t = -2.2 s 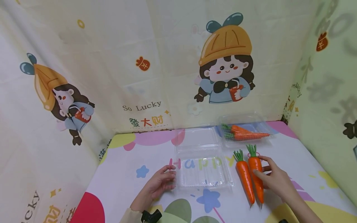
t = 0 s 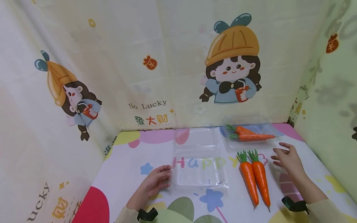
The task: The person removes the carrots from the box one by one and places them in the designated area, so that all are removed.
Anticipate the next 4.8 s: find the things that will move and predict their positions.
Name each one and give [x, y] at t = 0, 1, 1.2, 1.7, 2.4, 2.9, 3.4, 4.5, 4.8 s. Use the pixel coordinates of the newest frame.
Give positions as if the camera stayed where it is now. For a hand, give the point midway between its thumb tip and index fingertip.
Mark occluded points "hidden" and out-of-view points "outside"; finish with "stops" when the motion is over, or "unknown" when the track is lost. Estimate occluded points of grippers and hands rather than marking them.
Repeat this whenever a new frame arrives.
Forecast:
clear plastic clamshell box: [197, 160] [197, 160] [197, 160] [194, 159] [185, 160] [176, 160] [167, 161] [155, 160] [153, 160]
clear plastic clamshell box: [250, 131] [250, 131] [249, 132] [249, 132] [244, 133] [236, 134] [225, 136] [213, 138] [213, 138]
orange carrot with green top: [253, 138] [253, 138] [253, 138] [251, 137] [246, 139] [238, 140] [227, 141] [215, 144] [214, 144]
orange carrot with green top: [246, 131] [246, 131] [246, 131] [245, 131] [241, 132] [233, 134] [223, 135] [211, 138] [211, 138]
left hand: [171, 173] [184, 162] [210, 169] [227, 179] [216, 180] [204, 180] [195, 179] [182, 177] [189, 154]
right hand: [281, 146] [277, 132] [274, 131] [271, 133] [264, 137] [256, 139] [244, 143] [233, 146] [242, 145]

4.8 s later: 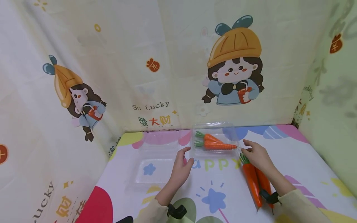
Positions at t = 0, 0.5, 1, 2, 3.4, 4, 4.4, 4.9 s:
clear plastic clamshell box: [215, 139] [215, 139] [214, 142] [213, 156] [213, 161] stops
orange carrot with green top: [216, 146] [216, 146] [215, 148] [215, 163] [214, 170] stops
orange carrot with green top: [213, 139] [213, 139] [212, 141] [212, 157] [211, 162] stops
left hand: [191, 155] [190, 151] [190, 153] [186, 171] [187, 183] [185, 174] stops
right hand: [244, 146] [242, 149] [243, 152] [244, 170] [241, 181] [245, 179] [244, 180] [243, 183]

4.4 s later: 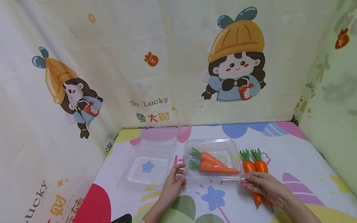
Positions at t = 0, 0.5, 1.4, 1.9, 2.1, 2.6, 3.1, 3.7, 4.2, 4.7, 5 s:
clear plastic clamshell box: [214, 160] [214, 161] [214, 161] [214, 160] [214, 159] [213, 156] [213, 153] [213, 151] [214, 153] [214, 159] [213, 160]
orange carrot with green top: [214, 168] [214, 169] [215, 169] [214, 169] [215, 170] [215, 170] [215, 170] [215, 170] [215, 175] [216, 177] [216, 177]
orange carrot with green top: [212, 160] [211, 160] [212, 161] [212, 161] [213, 161] [213, 161] [213, 161] [213, 161] [213, 165] stops
left hand: [184, 173] [184, 173] [184, 172] [183, 166] [184, 159] [183, 141] [185, 133] [187, 134] [187, 138] [187, 144] [187, 148]
right hand: [245, 178] [244, 182] [245, 182] [242, 176] [242, 174] [240, 172] [240, 173] [240, 173] [242, 176] [243, 179] [242, 179]

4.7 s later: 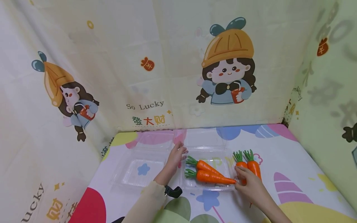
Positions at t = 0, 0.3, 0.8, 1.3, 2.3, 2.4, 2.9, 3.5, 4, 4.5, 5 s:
orange carrot with green top: [210, 177] [210, 177] [210, 177] [210, 177] [209, 177] [209, 177] [209, 177] [209, 174] [209, 168] [209, 166] [210, 170]
left hand: [183, 146] [182, 149] [182, 158] [180, 168] [181, 171] stops
right hand: [236, 178] [235, 178] [228, 177] [218, 182] [205, 181] [205, 181] [204, 179] [204, 175] [205, 163] [209, 157] [211, 159]

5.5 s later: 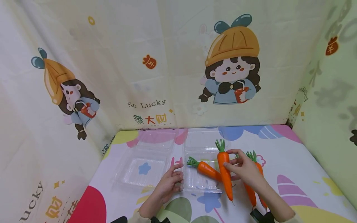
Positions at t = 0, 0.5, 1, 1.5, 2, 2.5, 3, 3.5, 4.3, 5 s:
orange carrot with green top: [225, 172] [245, 173] [260, 177] [270, 178] stops
right hand: [226, 160] [246, 161] [263, 164] [273, 166] [275, 168] [274, 170] [274, 166] [263, 162] [231, 169] [220, 179]

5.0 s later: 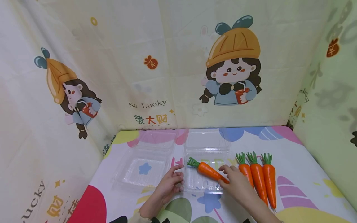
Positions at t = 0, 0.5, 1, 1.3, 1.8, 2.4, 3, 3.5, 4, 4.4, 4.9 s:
orange carrot with green top: [212, 173] [212, 173] [212, 173] [211, 173] [211, 172] [211, 173] [211, 172] [209, 171] [208, 164] [209, 163] [211, 166]
right hand: [220, 179] [217, 181] [214, 178] [211, 177] [207, 173] [206, 172] [206, 172] [205, 169] [210, 157] [211, 155] [212, 158]

